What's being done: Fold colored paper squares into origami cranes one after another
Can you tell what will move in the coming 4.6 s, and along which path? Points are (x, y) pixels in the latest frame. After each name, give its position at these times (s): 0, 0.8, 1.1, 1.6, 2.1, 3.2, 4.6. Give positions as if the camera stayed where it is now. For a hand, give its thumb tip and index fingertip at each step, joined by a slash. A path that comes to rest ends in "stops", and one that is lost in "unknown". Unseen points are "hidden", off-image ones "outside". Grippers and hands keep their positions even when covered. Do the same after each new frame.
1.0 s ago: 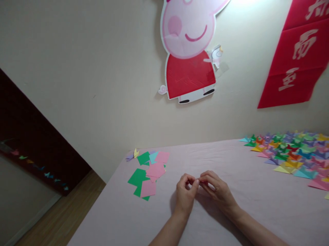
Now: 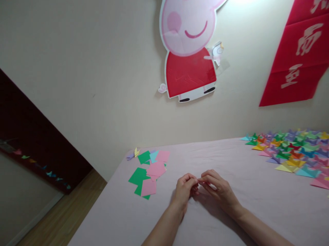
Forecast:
pink origami crane: (198, 182) (200, 180) (203, 183) (204, 183) (203, 182) (206, 186) (199, 181)

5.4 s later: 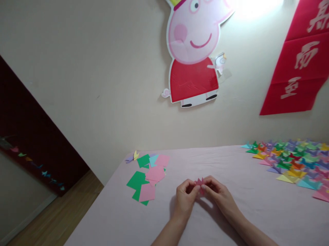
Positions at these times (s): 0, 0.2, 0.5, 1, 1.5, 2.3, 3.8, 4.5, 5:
pink origami crane: (200, 185) (199, 184) (199, 183) (200, 183) (200, 186) (202, 190) (199, 187) (273, 185) (300, 187)
left hand: (201, 185)/(199, 190) (200, 184)/(199, 186) (200, 185)/(197, 187) (199, 186)/(190, 182) (204, 191)/(201, 186) (206, 195)/(201, 200) (198, 185)/(202, 192) (202, 188)/(205, 191) (202, 189)/(206, 192)
right hand: (202, 184)/(202, 186) (201, 184)/(202, 188) (202, 184)/(203, 187) (201, 184)/(201, 178) (201, 185)/(205, 191) (202, 185)/(204, 194) (203, 186)/(201, 188) (270, 181)/(276, 188) (301, 182)/(309, 190)

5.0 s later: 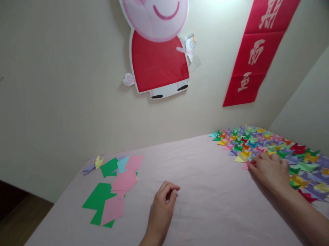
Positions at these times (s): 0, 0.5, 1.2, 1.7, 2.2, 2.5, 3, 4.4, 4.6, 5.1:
green paper square: (98, 197) (98, 197) (98, 197) (100, 195) (122, 181) (138, 171) (185, 197) (180, 191) stops
left hand: (176, 190)/(180, 191) (176, 190)/(181, 192) (151, 192)/(155, 181) (96, 201)/(85, 201) unknown

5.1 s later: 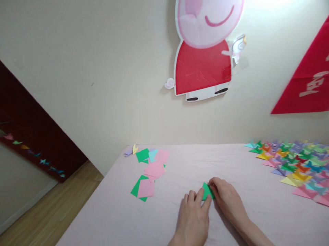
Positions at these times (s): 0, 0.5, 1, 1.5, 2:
left hand: (209, 212)/(211, 196) (208, 212)/(211, 196) (205, 210)/(205, 200) (200, 212)/(201, 202) (199, 215)/(200, 204)
right hand: (212, 185)/(210, 189) (213, 192)/(217, 184) (230, 190)/(227, 180) (210, 194)/(205, 185) (215, 195)/(210, 182)

